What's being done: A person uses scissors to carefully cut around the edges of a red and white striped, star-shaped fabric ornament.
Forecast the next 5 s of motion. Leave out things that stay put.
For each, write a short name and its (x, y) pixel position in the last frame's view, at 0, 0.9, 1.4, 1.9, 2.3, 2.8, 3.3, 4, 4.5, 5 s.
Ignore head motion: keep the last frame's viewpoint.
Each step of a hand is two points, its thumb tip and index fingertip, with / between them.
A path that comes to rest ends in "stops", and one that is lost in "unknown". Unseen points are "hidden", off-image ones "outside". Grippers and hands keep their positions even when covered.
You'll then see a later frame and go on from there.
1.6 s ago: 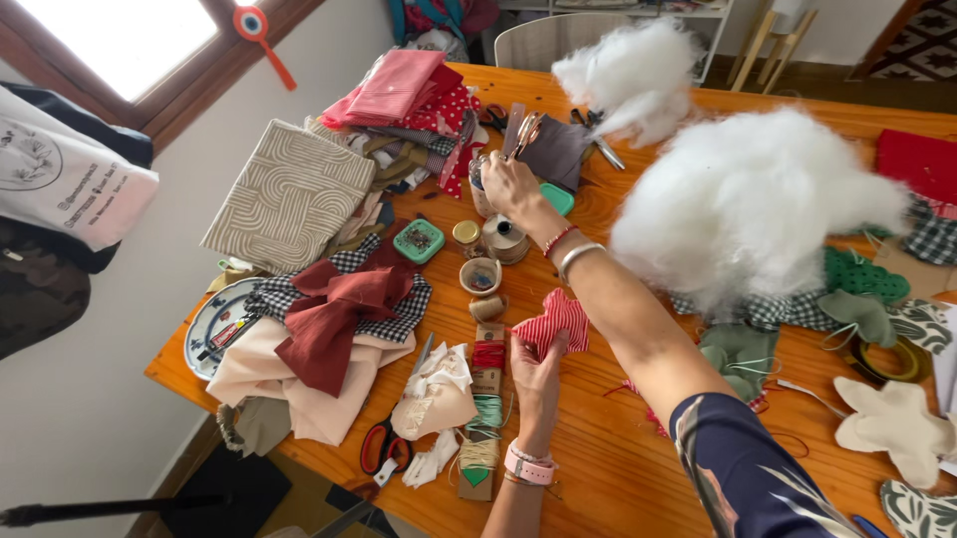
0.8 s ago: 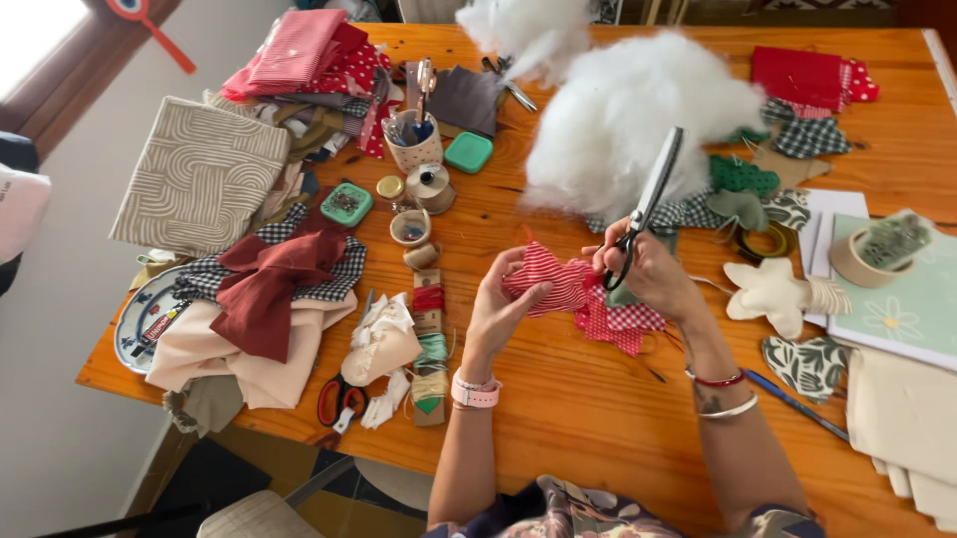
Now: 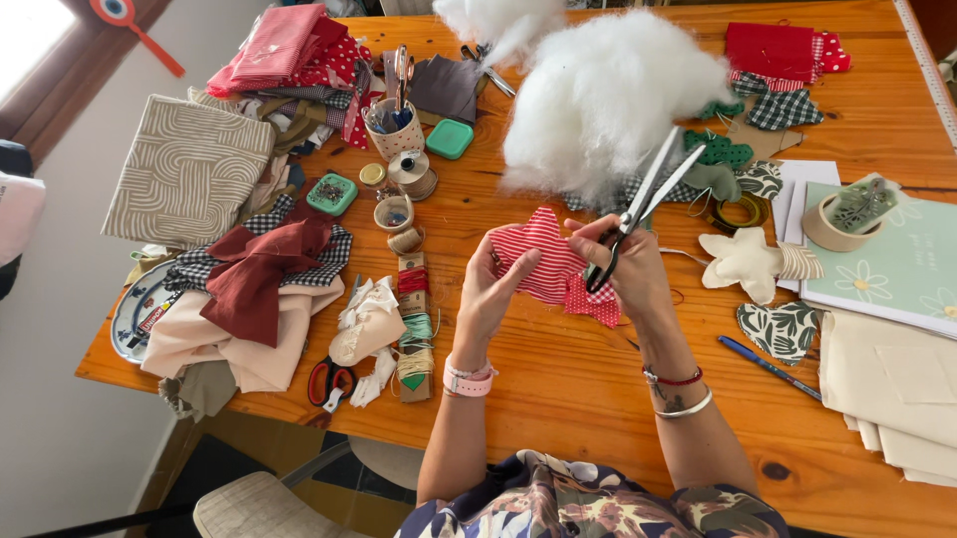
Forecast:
red and white striped fabric star: (537, 256) (533, 232) (527, 227) (524, 229) (535, 227) (537, 224) (534, 225) (534, 227) (533, 229) (536, 235)
black-handled pinking shears: (630, 220) (572, 308) (603, 277) (625, 307) (614, 295) (599, 286) (594, 283) stops
left hand: (539, 250)/(528, 230) (529, 242)/(512, 224) (535, 239)/(505, 224) (520, 224)/(521, 213) (536, 221)/(541, 212) (537, 218)/(544, 206) (535, 222)/(541, 207) (539, 225)/(548, 206) (540, 227)/(550, 210) (544, 232)/(553, 215)
right hand: (564, 241)/(573, 232) (551, 332)/(540, 323) (588, 303)/(579, 308) (625, 337)/(624, 344) (627, 334)/(632, 327) (607, 322)/(625, 315) (605, 316)/(624, 314) (603, 326)/(632, 319) stops

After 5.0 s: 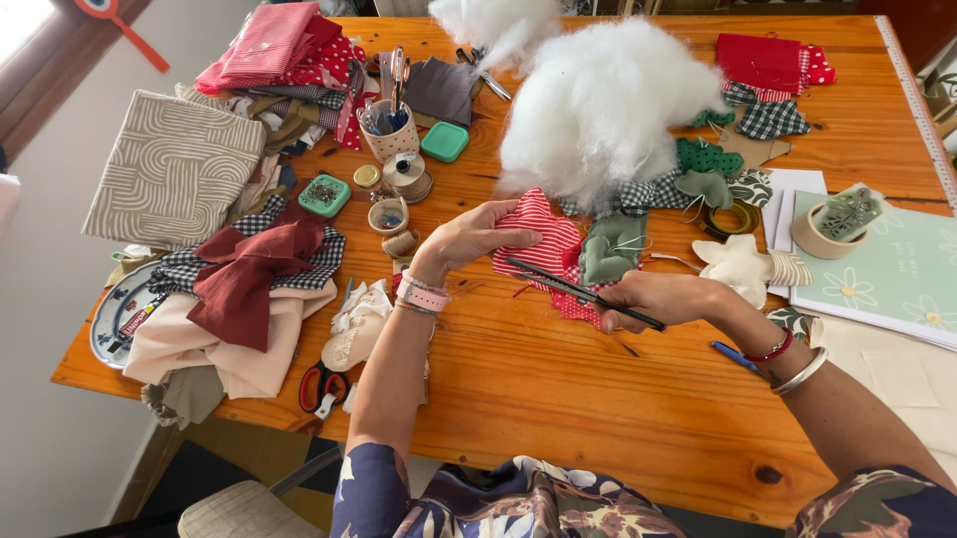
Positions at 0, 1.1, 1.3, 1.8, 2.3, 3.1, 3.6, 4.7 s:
red and white striped fabric star: (535, 241) (512, 204) (516, 207) (517, 207) (512, 214) (513, 238) (492, 231) (506, 238)
black-handled pinking shears: (588, 296) (582, 283) (578, 276) (577, 270) (576, 272) (597, 208) (619, 215) (635, 247)
left hand: (543, 238)/(552, 221) (516, 206)/(507, 199) (519, 214)/(510, 204) (522, 211)/(509, 205) (513, 215)/(504, 208) (515, 241)/(505, 231) (493, 241)/(483, 228) (514, 249)/(509, 231)
right hand: (595, 331)/(635, 323) (572, 310)/(579, 315) (569, 302)/(575, 309) (563, 304)/(576, 304) (567, 298)/(573, 304) (545, 249)/(570, 239) (548, 240)/(580, 240) (538, 246)/(584, 259)

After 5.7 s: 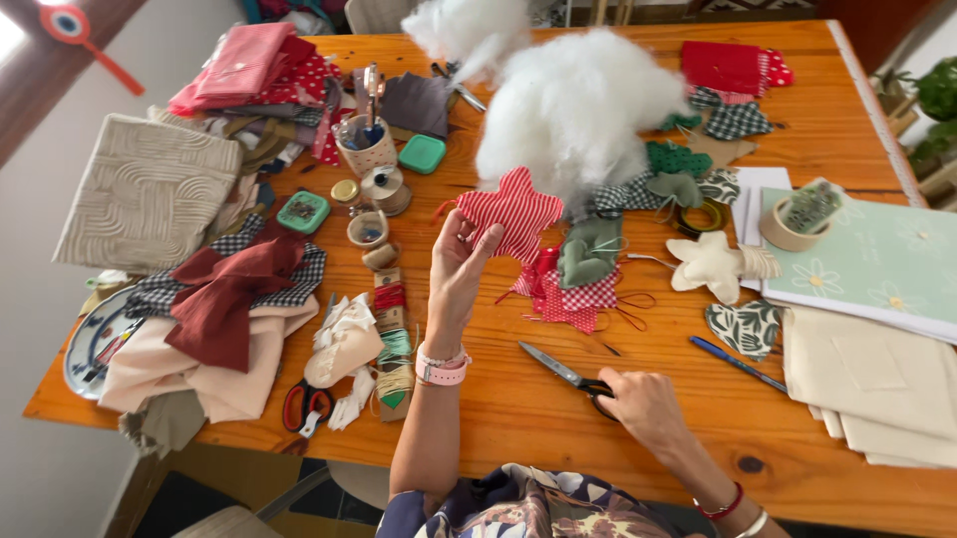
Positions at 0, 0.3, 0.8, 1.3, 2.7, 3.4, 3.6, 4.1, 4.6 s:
red and white striped fabric star: (510, 215) (555, 220) (551, 261) (545, 262) (745, 236) stops
green stuffed fabric heart: (589, 253) (589, 253) (589, 253) hidden (682, 287) (695, 290) stops
green stuffed fabric heart: hidden hidden hidden (603, 230) (603, 230) (603, 230) (618, 231) (638, 232) (648, 239)
red and white gingham fabric star: (583, 293) (583, 293) (583, 293) (583, 293) (583, 293) (574, 267) (561, 269) (537, 267) (533, 257)
left hand: (497, 226)/(488, 218) (536, 226)/(522, 229) (539, 254)/(539, 234) (531, 259)/(528, 238) (624, 320)/(647, 266) (557, 272)/(543, 246) (548, 255)/(537, 229) (515, 267)/(513, 264) (532, 261)/(503, 226)
right hand: (600, 398)/(609, 389) (594, 390)/(593, 361) (582, 260)/(597, 228) (549, 278)/(556, 255) (660, 292)/(683, 251) (564, 283)/(588, 226) (559, 263)/(565, 247) (637, 249)/(638, 246) (538, 264)/(543, 244)

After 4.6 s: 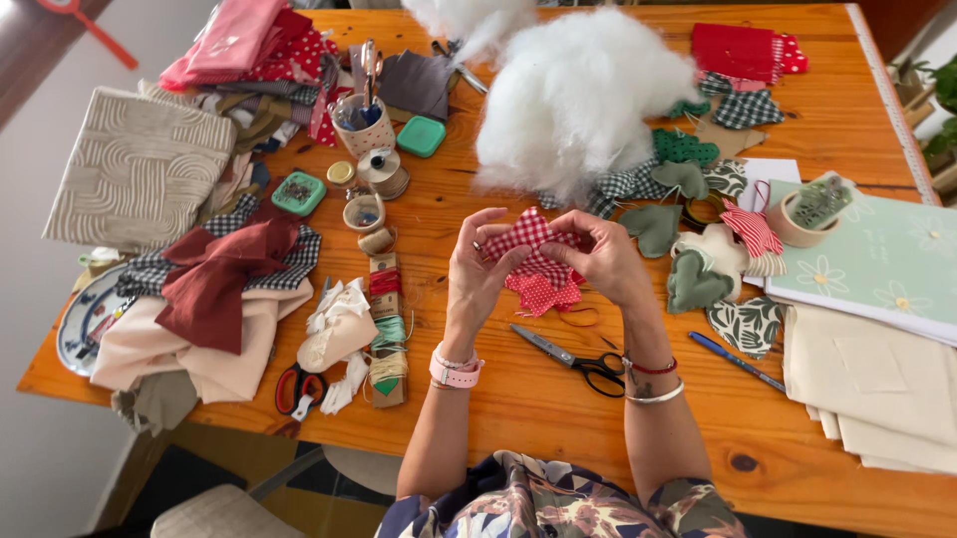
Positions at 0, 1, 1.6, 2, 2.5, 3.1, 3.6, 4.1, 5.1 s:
red and white gingham fabric star: (532, 245) (546, 250) (500, 234) (504, 248) (505, 250) (505, 245) (506, 254) (510, 251) (549, 264)
left hand: (532, 248)/(504, 211) (505, 231)/(488, 231) (502, 230)/(499, 224) (502, 232)/(501, 229) (500, 233)/(503, 232) (505, 234)/(501, 233) (504, 234)/(501, 234) (500, 249)/(500, 246) (508, 252)/(520, 260)
right hand: (539, 252)/(544, 231) (527, 237)/(528, 223) (512, 235)/(505, 227) (510, 238)/(504, 229) (514, 236)/(505, 228) (506, 239)/(502, 231) (509, 238)/(501, 231) (512, 237)/(511, 234) (522, 258)/(518, 253)

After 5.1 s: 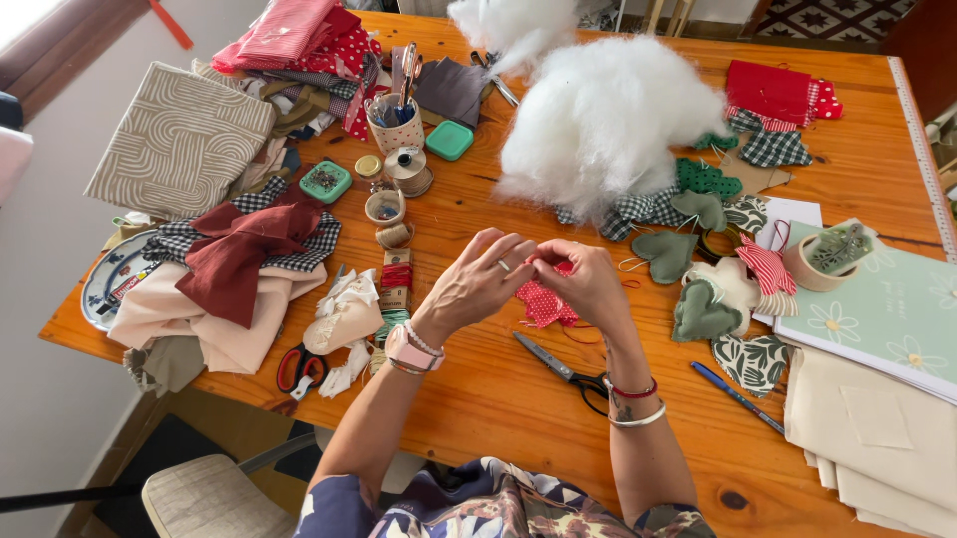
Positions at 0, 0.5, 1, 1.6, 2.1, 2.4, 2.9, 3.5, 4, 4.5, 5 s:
red and white gingham fabric star: (553, 269) (564, 282) (552, 205) (532, 258) (538, 113) (614, 168) (542, 194) (546, 273) (513, 282) (510, 276) (490, 263)
large clump of white stuffing: (606, 124) (601, 122) (563, 127) (558, 127) (599, 102) (596, 92) (562, 98) stops
small tuft of white stuffing: hidden hidden (550, 243) (570, 248) (515, 228) (530, 245) (648, 230) (582, 202) (494, 208) (539, 189) (524, 197)
dark green gingham fabric ornament: hidden hidden hidden hidden (599, 236) (603, 238) (619, 215) (668, 239) stops
left hand: (519, 259)/(530, 268) (549, 268)/(547, 269) (546, 196)/(546, 193) (520, 240)/(525, 235) (535, 89)/(533, 93) (625, 158)/(626, 150) (538, 198)/(552, 195) (521, 254)/(535, 255) (508, 253)/(507, 255) (520, 254)/(519, 246) (502, 259)/(498, 232)
right hand: (532, 267)/(529, 262) (599, 177)/(593, 176) (576, 247)/(555, 232) (594, 242)/(578, 238) (501, 199)/(513, 193) (521, 220)/(529, 223) (643, 231)/(646, 185) (592, 222)/(596, 184) (521, 253)/(517, 217) (542, 235)/(525, 213) (521, 248)/(530, 239)

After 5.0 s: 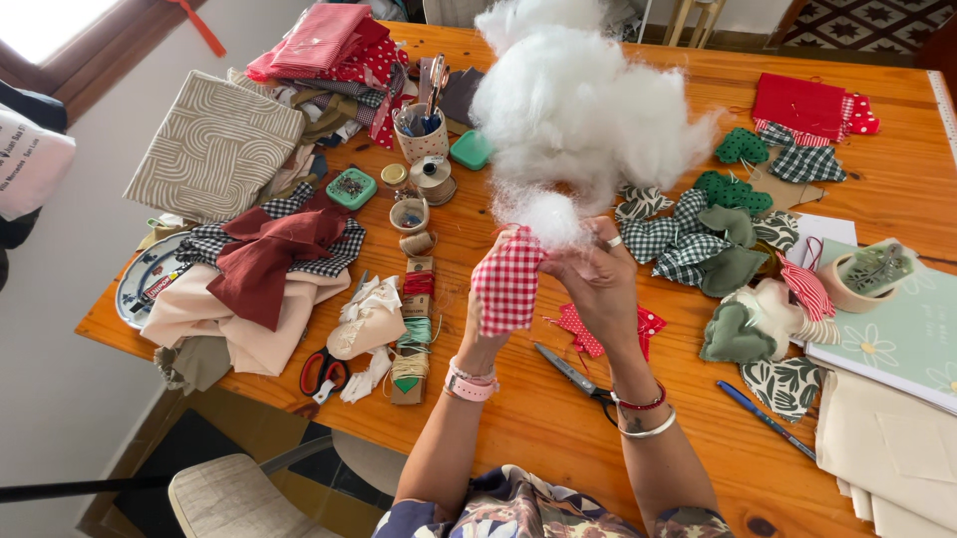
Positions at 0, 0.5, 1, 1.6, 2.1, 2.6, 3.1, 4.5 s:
red and white gingham fabric star: (508, 281) (532, 278) (541, 279) (587, 276) (624, 282) (609, 285) (579, 267) (571, 283)
small tuft of white stuffing: (544, 217) (540, 213) (546, 228) (548, 241) (587, 241) (595, 243) (559, 234) (570, 253)
left hand: (520, 277)/(517, 249) (541, 279)/(529, 262) (542, 264)/(527, 265) (583, 257)/(539, 242) (612, 278)/(611, 265) (585, 257)/(576, 260) (551, 249)/(570, 237) (566, 276)/(569, 251)
right hand: (540, 267)/(549, 258) (551, 246)/(554, 248) (557, 242)/(559, 249) (574, 235)/(571, 249) (517, 238)/(508, 243) (531, 238)/(529, 242) (565, 232)/(568, 236) (571, 242)/(563, 244)

